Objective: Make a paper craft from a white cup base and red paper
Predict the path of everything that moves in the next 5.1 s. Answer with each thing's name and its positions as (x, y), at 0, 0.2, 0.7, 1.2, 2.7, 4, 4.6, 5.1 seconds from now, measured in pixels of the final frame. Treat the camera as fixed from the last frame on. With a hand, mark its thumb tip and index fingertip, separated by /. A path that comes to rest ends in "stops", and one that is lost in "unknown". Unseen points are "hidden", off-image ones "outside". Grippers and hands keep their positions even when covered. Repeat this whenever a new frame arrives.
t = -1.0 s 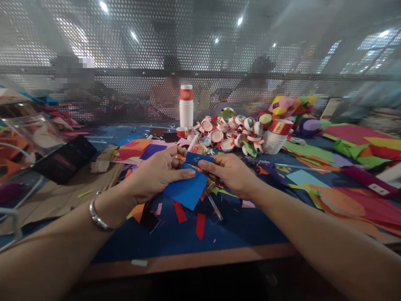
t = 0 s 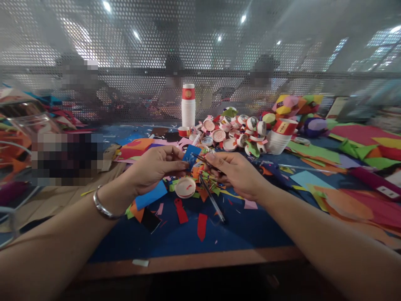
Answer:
small dark thread snips: (207, 164) (205, 160) (209, 169) (209, 170) hidden hidden hidden (208, 152)
left hand: (193, 166)/(185, 161) (191, 160)/(181, 157) (198, 165)/(187, 163) (200, 165)/(190, 165) (195, 164)/(191, 167) (196, 165)/(190, 173) (194, 164)/(189, 170) (190, 160)/(185, 163)
right hand: (205, 153)/(208, 172) (206, 150)/(209, 170) (204, 154)/(210, 173) (203, 155)/(210, 174) (202, 156)/(212, 174) (199, 155)/(209, 177) (197, 156)/(209, 176) (210, 151)/(215, 168)

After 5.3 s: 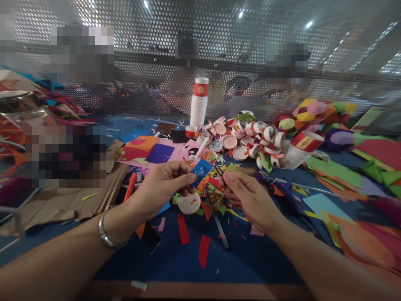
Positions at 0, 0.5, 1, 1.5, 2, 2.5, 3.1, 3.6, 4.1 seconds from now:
small blue patterned paper piece: (199, 174) (206, 183) (208, 185) (207, 187) (207, 189) (199, 180) (185, 181) (190, 180) (196, 184)
small blue paper offcut: hidden hidden hidden hidden (213, 176) (230, 168) (252, 157) (239, 182) hidden
small dark thread snips: (219, 171) hidden hidden hidden hidden hidden (247, 185) (249, 189) (245, 188)
left hand: (199, 174)/(193, 178) (207, 183)/(201, 187) (208, 187)/(203, 193) (209, 188)/(202, 194) (209, 187)/(200, 193) (201, 180)/(196, 179) (186, 180)/(189, 177) (193, 178)/(193, 173) (196, 188)/(199, 176)
right hand: (222, 173)/(227, 191) (213, 181)/(223, 196) (212, 183)/(227, 200) (213, 186)/(228, 202) (212, 183)/(228, 200) (221, 174)/(232, 191) (246, 162)/(251, 176) (238, 188)/(247, 191) (239, 193)/(247, 194)

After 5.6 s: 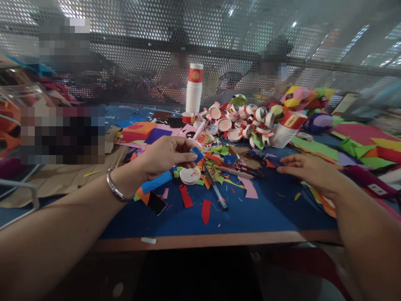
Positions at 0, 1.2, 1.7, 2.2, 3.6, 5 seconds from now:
small blue patterned paper piece: (197, 155) (204, 158) (205, 160) (204, 160) (204, 164) (203, 165)
dark blue hot glue gun: (280, 163) (264, 153) (262, 159) (263, 159) (259, 164) (256, 165)
left hand: (198, 157)/(197, 153) (202, 159)/(193, 156) (204, 161)/(193, 157) (202, 161)/(199, 156) (203, 167)/(203, 148) (203, 168)/(203, 150)

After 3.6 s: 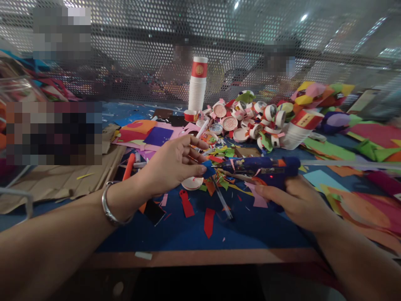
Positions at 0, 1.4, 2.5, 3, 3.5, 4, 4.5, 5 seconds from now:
small blue patterned paper piece: (208, 169) (207, 169) (204, 159) (199, 153) (195, 150) (195, 153) (201, 161) (203, 163)
notched red paper strip: (187, 204) (187, 204) (187, 204) (187, 204) (187, 204) (191, 201) (206, 151) (209, 151)
dark blue hot glue gun: (271, 171) (267, 171) (284, 160) (283, 163) (281, 166) stops
left hand: (207, 172)/(207, 150) (207, 173)/(207, 153) (202, 160)/(199, 144) (198, 155)/(193, 139) (193, 153)/(190, 137) (194, 157)/(194, 141) (200, 163)/(201, 147) (205, 161)/(203, 146)
right hand: (256, 183)/(255, 193) (252, 183)/(253, 193) (270, 155)/(281, 170) (242, 175)/(244, 178) (186, 209)/(186, 195) (191, 202)/(192, 202) (205, 148)/(213, 149) (204, 150)/(213, 151)

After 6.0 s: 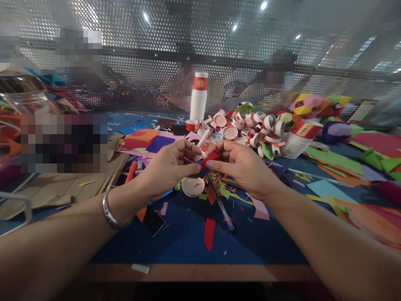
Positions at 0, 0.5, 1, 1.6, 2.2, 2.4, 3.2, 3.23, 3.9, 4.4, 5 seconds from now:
small blue patterned paper piece: (203, 171) hidden hidden (198, 156) (198, 158) (198, 158) (201, 155) (201, 155) (200, 154) (202, 157) (204, 159)
notched red paper strip: (209, 159) (204, 168) (205, 166) (207, 152) (201, 165) (190, 162) (186, 157) (186, 157) (187, 147) (190, 148) (191, 149)
dark blue hot glue gun: (280, 174) (280, 174) (280, 174) (280, 174) (280, 174) (280, 174) (280, 174) (280, 174) (280, 174) (280, 174) (321, 174)
left hand: (205, 168)/(200, 155) (204, 174)/(203, 159) (202, 172)/(201, 155) (202, 162)/(196, 150) (207, 168)/(197, 147) (210, 167)/(197, 144) (206, 168)/(198, 139) (206, 168)/(198, 140) (199, 157)/(187, 140) (201, 160)/(192, 151) (202, 161)/(195, 156)
right hand: (202, 163)/(209, 156) (202, 164)/(208, 165) (205, 158)/(209, 159) (203, 159)/(208, 161) (200, 160)/(206, 163) (198, 163)/(203, 164) (205, 154)/(212, 152) (206, 153)/(212, 152) (230, 156)/(235, 160) (283, 181)/(289, 184) (308, 168)/(307, 177)

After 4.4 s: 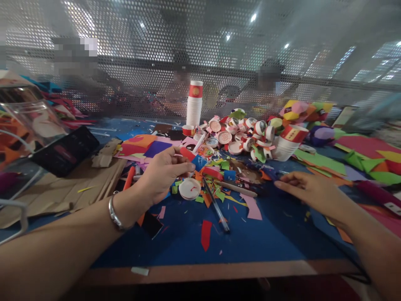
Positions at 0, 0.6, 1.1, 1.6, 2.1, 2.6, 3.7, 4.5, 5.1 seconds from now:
dark blue hot glue gun: (274, 176) (302, 177) (287, 169) (242, 172) (241, 176) (242, 176) (241, 176) (263, 173) (266, 184)
left hand: (197, 165)/(188, 157) (198, 166)/(192, 162) (196, 166)/(192, 164) (197, 168)/(191, 166) (200, 169)/(192, 166) (200, 171)/(192, 167) (201, 170)/(193, 167) (195, 158)/(187, 153) (196, 159)/(190, 155)
right hand: (274, 183)/(281, 186) (296, 171)/(295, 179) (274, 163)/(282, 169) (238, 183)/(252, 198) (239, 185)/(250, 201) (239, 186)/(249, 201) (238, 184)/(251, 200) (259, 166)/(273, 185) (267, 175)/(282, 184)

